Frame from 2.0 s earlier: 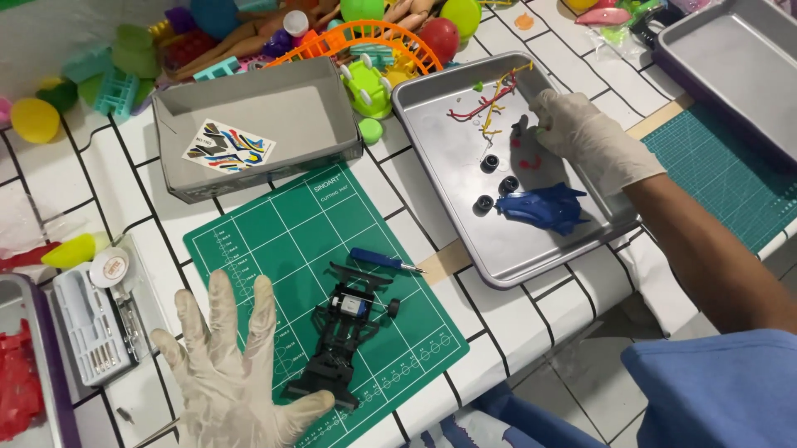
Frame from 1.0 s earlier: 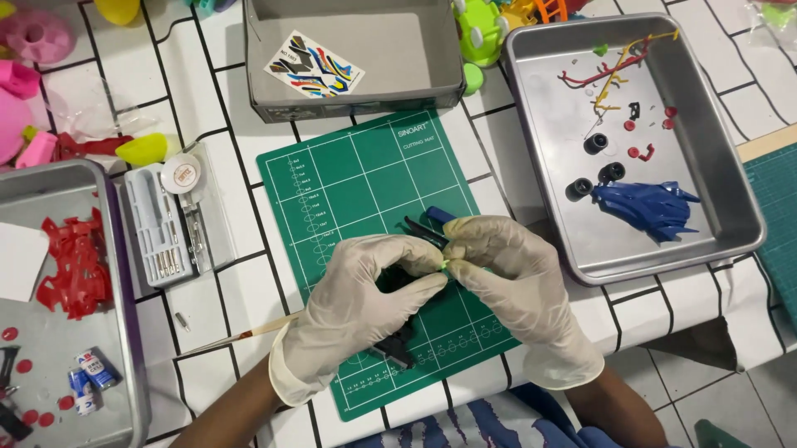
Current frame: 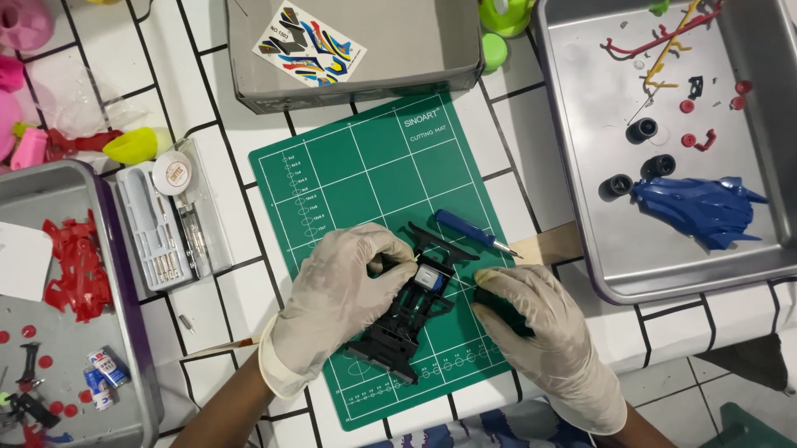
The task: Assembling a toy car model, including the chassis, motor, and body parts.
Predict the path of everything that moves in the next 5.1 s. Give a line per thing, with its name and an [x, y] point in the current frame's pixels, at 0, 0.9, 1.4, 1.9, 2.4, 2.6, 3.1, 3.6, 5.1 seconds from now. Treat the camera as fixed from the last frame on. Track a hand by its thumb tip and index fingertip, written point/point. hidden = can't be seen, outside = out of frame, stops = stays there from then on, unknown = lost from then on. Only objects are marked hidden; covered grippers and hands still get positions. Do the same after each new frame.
black wheel with axle: [481, 294] [476, 291] [473, 287] [474, 286] [476, 280] stops
left hand: [415, 265]/[411, 265] [413, 255]/[410, 244] [406, 257]/[411, 250] stops
right hand: [473, 300]/[480, 279] [471, 300]/[477, 274] [470, 297]/[475, 273] [471, 295]/[474, 271] [473, 287]/[475, 264] [474, 289]/[484, 280] [479, 282]/[480, 261] [480, 285]/[480, 260] [481, 288]/[478, 271]

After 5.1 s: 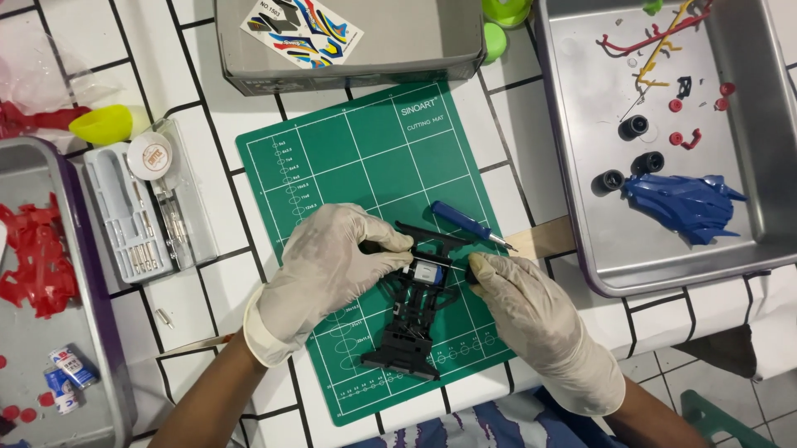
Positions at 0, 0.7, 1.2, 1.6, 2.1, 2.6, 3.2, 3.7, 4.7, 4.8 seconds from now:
black toy car chassis: [415, 300] [408, 300] [401, 288] [399, 291] [394, 294] [389, 288] [401, 289] [399, 297] [393, 300] [393, 300]
black wheel with axle: [472, 273] [465, 288] [437, 312] [437, 323] [430, 315] [424, 314] [421, 322] [422, 328] [419, 335] [420, 335]
black toy wheel: [608, 182] [608, 182] [608, 182] [608, 182] [608, 182] [608, 182] [608, 182] [546, 248] [444, 264] [443, 264]
left hand: [415, 260]/[410, 244] [405, 271]/[413, 244] [449, 329]/[407, 239] [437, 344]/[419, 244] [442, 339]/[420, 254] [430, 333]/[415, 243] [424, 343]/[414, 244] [424, 324]/[421, 263] [437, 338]/[421, 273] [436, 339]/[422, 273]
right hand: [476, 282]/[476, 265] [462, 301]/[467, 272] [448, 317]/[436, 243] [441, 332]/[426, 257] [432, 318]/[424, 259] [449, 337]/[450, 256] [640, 202]/[639, 163] [557, 266]/[567, 242] [450, 280]/[444, 263] [450, 279]/[444, 263]

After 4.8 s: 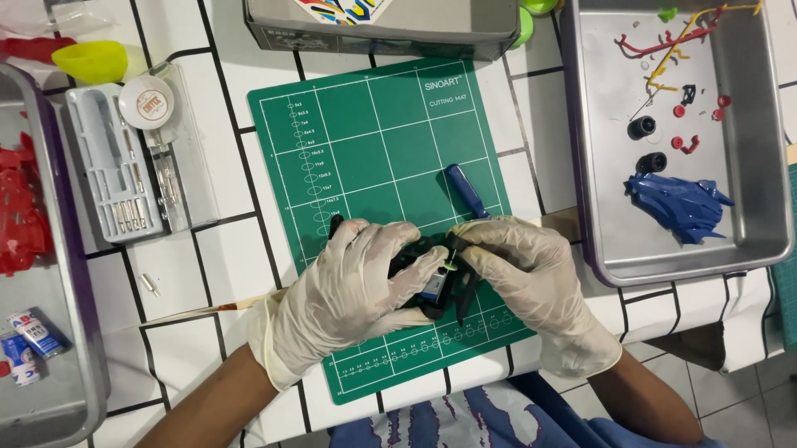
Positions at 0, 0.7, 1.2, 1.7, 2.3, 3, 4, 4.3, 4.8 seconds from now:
black toy car chassis: [408, 274] [409, 273] [407, 274] [405, 274] [405, 265] [405, 267] [412, 254] [404, 255] [451, 253]
black wheel with axle: [431, 311] [431, 313] [430, 314] [433, 313] [430, 307] [437, 301] [421, 301] [407, 303] [422, 302]
small green gear: [448, 266] [449, 266] [444, 266] [440, 264] [438, 255] [443, 252] [450, 256] [438, 258] [471, 285]
black toy wheel: [456, 243] [453, 242] [450, 242] [446, 242] [445, 239] [438, 237] [460, 243] [447, 247] [486, 287]
blue toy car body shell: [680, 204] [680, 204] [680, 204] [680, 204] [680, 204] [680, 204] [671, 201] [679, 216] [686, 221]
left hand: [444, 318]/[440, 248] [445, 318]/[435, 248] [442, 318]/[432, 246] [435, 319]/[437, 245] [429, 319]/[431, 239] [408, 325]/[383, 218] [374, 245]/[307, 151] [396, 261]/[355, 175] [435, 261]/[407, 160]
right hand: [469, 256]/[462, 240] [465, 253]/[454, 239] [439, 344]/[440, 245] [431, 324]/[439, 229] [435, 320]/[439, 232] [426, 303]/[437, 232] [645, 230]/[676, 179] [655, 235]/[671, 197] [667, 168]/[656, 142]

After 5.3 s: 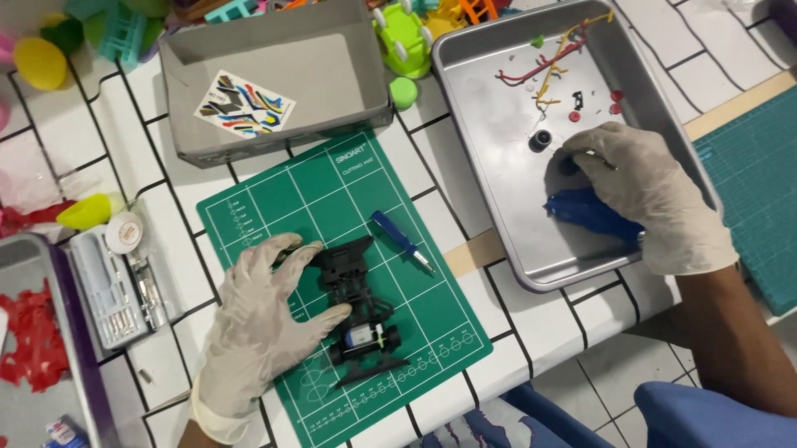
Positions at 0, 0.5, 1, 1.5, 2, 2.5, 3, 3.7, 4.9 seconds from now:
black toy wheel: [539, 141] [539, 141] [539, 141] [539, 141] [540, 137] [324, 179] [280, 246] [281, 252] [275, 268]
thin metal axle: [536, 126] [530, 115] [523, 104] [572, 117] [620, 129] [497, 201] [360, 281] [316, 260] [303, 274]
left hand: [346, 312]/[320, 245] [311, 289]/[303, 234] [300, 275]/[300, 230] [530, 152]/[523, 117] [545, 148]/[548, 127] [342, 192]/[347, 155] [286, 250]/[291, 226] [285, 260]/[281, 236] [279, 276]/[265, 261]
right hand: [583, 155]/[562, 151] [549, 122]/[530, 106] [536, 103]/[519, 98] [646, 104]/[619, 90] [623, 137]/[602, 127] [635, 112]/[609, 128] [377, 296]/[362, 291] [334, 285]/[312, 253] [303, 273]/[300, 303]

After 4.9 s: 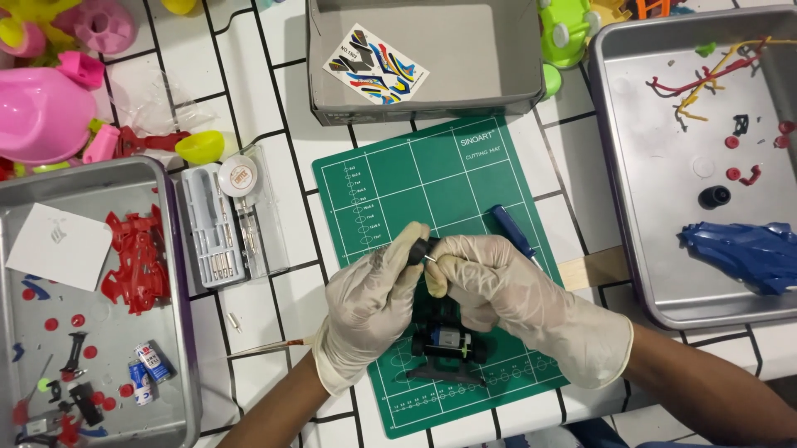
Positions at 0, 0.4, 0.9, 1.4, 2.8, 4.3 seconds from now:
black toy car chassis: [445, 321] [445, 321] [445, 321] [445, 321] [460, 293] [532, 329]
small green gear: [466, 346] [466, 346] [466, 346] hidden [450, 352] hidden
black toy wheel: [478, 351] [478, 351] [478, 351] hidden [462, 364] hidden
black toy wheel: [418, 250] [433, 257] [355, 213] hidden [569, 302] [543, 285]
thin metal axle: [430, 259] [416, 252] [397, 242] hidden [521, 288] hidden
left hand: [420, 259]/[414, 241] [428, 276]/[426, 242] [363, 233]/[345, 195] [547, 381]/[554, 339] [495, 302]/[465, 236] [551, 346]/[532, 297]
right hand: [441, 260]/[436, 291] [436, 265]/[433, 297] [537, 251]/[478, 217] [538, 396]/[539, 330] [548, 307]/[573, 289] [553, 301]/[551, 294]

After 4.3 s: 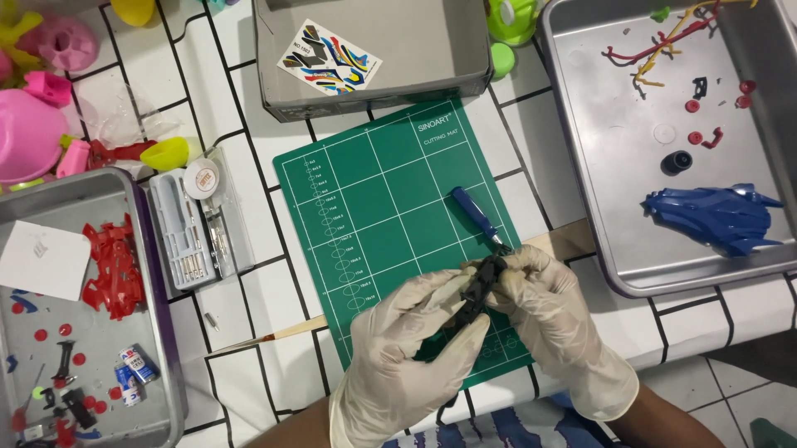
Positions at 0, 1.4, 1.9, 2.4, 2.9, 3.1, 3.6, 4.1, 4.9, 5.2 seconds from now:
black toy car chassis: [471, 305] [418, 293] [414, 294] [409, 344] [403, 332] [400, 330] [397, 334] [395, 337] [387, 341] [386, 342]
black wheel with axle: hidden [397, 351] [386, 336] [354, 344] [355, 334] [351, 336] [352, 334] [353, 338] [343, 339] [339, 342]
small green gear: hidden hidden hidden [379, 381] [381, 372] [378, 372] [375, 374] [375, 376] [368, 385] [365, 388]
black toy wheel: hidden [430, 316] [420, 335] [387, 390] [389, 379] [387, 379] [383, 384] [381, 385] [376, 396] [373, 399]
black toy wheel: [498, 264] [435, 237] [442, 253] [465, 342] [459, 323] [455, 318] [452, 328] [450, 330] [451, 341] [452, 347]
black toy wheel: [676, 163] [687, 164] [657, 173] [433, 272] [428, 267] [427, 265] [421, 269] [423, 274] [418, 277] [417, 282]
left hand: [488, 320]/[466, 273] [402, 259]/[419, 208] [414, 256]/[444, 234] [416, 344]/[459, 317] [403, 340]/[433, 316] [379, 355]/[423, 304] [380, 354]/[440, 298] [379, 370]/[445, 303] [389, 341]/[456, 318] [404, 334]/[449, 315]
right hand: [507, 279]/[506, 272] [689, 169]/[696, 148] [637, 189]/[661, 144] [446, 277]/[431, 258] [441, 266]/[424, 258] [443, 264]/[426, 255] [440, 266]/[421, 257] [441, 272]/[424, 262] [443, 308]/[412, 270] [475, 389]/[405, 279]

